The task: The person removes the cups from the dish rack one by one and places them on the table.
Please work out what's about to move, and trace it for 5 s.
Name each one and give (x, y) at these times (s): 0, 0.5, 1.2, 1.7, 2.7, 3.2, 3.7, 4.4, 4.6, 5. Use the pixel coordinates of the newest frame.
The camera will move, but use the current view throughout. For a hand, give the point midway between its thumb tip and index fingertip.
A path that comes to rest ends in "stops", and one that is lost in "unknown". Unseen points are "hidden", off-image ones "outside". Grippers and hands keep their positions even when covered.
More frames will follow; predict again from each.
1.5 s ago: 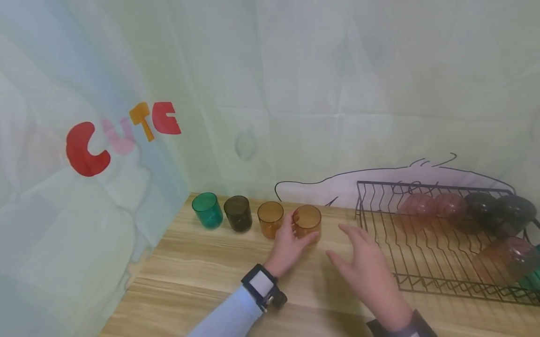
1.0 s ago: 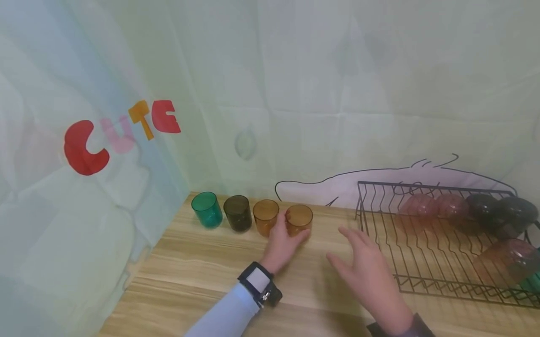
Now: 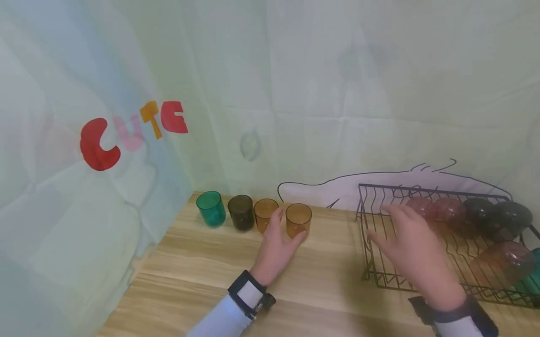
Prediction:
pink glass cup: (420, 208) (420, 208) (411, 209) (409, 211) (408, 212) (390, 207) (370, 203) (335, 213) (333, 213) (331, 214)
left hand: (283, 217) (301, 223) (315, 244) (313, 244) (310, 244) (306, 234) (304, 229) (308, 231) stops
right hand: (361, 218) (391, 213) (392, 203) (392, 207) (394, 214) (379, 201) (362, 202) (329, 212) (326, 214) (325, 216)

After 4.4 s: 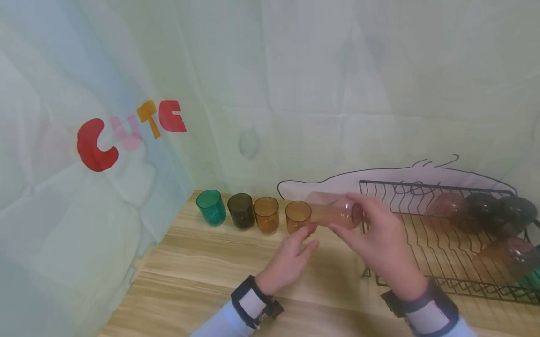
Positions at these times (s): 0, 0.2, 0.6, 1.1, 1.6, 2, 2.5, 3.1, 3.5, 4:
pink glass cup: (333, 211) (331, 211) (329, 212) (325, 219) (322, 225) (322, 225) (327, 224) (333, 220) stops
left hand: (308, 229) (307, 227) (310, 226) (304, 218) (304, 218) (308, 219) (317, 218) stops
right hand: (328, 210) (325, 212) (325, 214) (318, 223) (311, 228) (317, 230) (342, 222) (353, 220) stops

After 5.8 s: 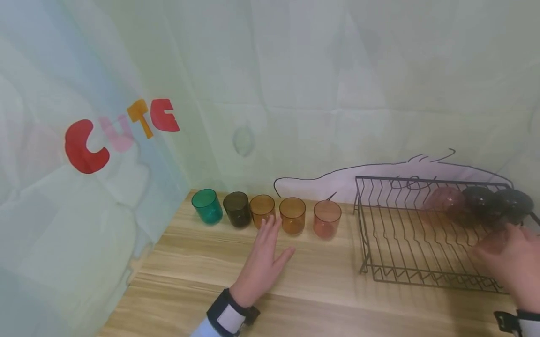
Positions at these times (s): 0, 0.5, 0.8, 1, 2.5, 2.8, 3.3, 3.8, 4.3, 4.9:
pink glass cup: (494, 250) (486, 249) (474, 235) (448, 223) (324, 221) (320, 223) (317, 229) (304, 232) (269, 227) (212, 226)
left hand: (277, 231) (275, 236) (276, 234) (275, 234) (300, 231) (297, 225) (298, 224) (293, 225) (260, 220) (204, 219)
right hand: (481, 235) (464, 239) (452, 226) (425, 215) (318, 222) (315, 228) (309, 233) (308, 236) (330, 230) (342, 232)

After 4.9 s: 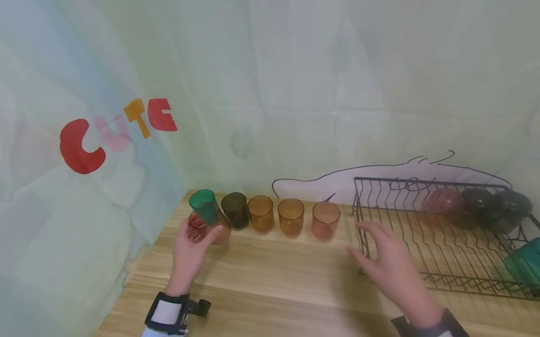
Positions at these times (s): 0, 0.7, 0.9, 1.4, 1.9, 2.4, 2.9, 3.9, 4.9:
pink glass cup: (210, 227) (197, 230) stops
pink glass cup: (443, 202) (443, 202) (443, 202) (443, 202) (443, 202) (443, 202) (428, 204) (428, 205) (376, 197)
left hand: (202, 220) (189, 226) (190, 226) (181, 222) (211, 213) (270, 234) (291, 247) unknown
right hand: (341, 234) (344, 235) (344, 235) (351, 231) (379, 211) (401, 202) (411, 203) (411, 204) (368, 194)

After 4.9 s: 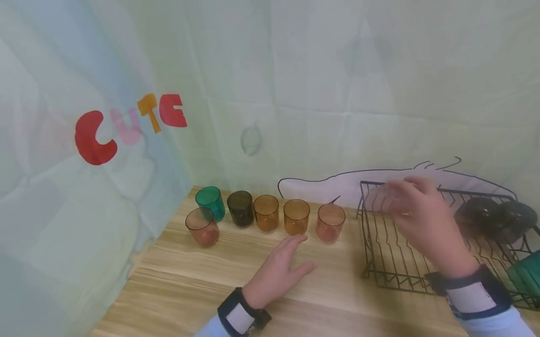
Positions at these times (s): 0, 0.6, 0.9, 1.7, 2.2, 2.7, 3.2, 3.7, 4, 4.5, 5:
pink glass cup: (391, 200) (339, 211) (331, 215) (323, 217) (319, 223) (308, 229) (298, 231) (257, 229) (241, 227) (236, 228) (235, 228)
left hand: (302, 246) (310, 244) (312, 242) (306, 227) (301, 224) (298, 226) (290, 227) (251, 226) (234, 223) (229, 224) (225, 224)
right hand: (376, 198) (325, 212) (317, 215) (319, 221) (312, 227) (307, 235) (307, 236) (317, 232) (320, 232) unknown

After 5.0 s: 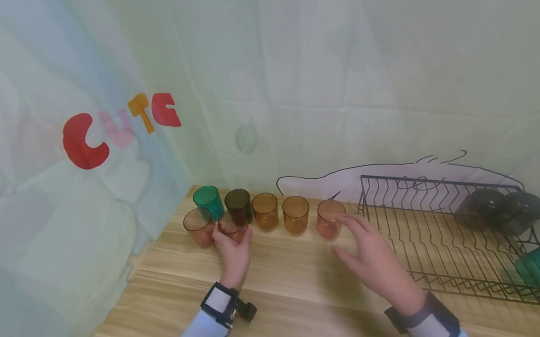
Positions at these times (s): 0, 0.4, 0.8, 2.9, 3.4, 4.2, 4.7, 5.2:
teal glass cup: (528, 268) (528, 268) (528, 268) hidden hidden (479, 226) (409, 209) (351, 213)
left hand: (224, 224) (223, 225) (244, 215) (288, 236) (288, 237) (290, 235) (297, 234) (307, 237)
right hand: (322, 230) (330, 228) (347, 217) unknown

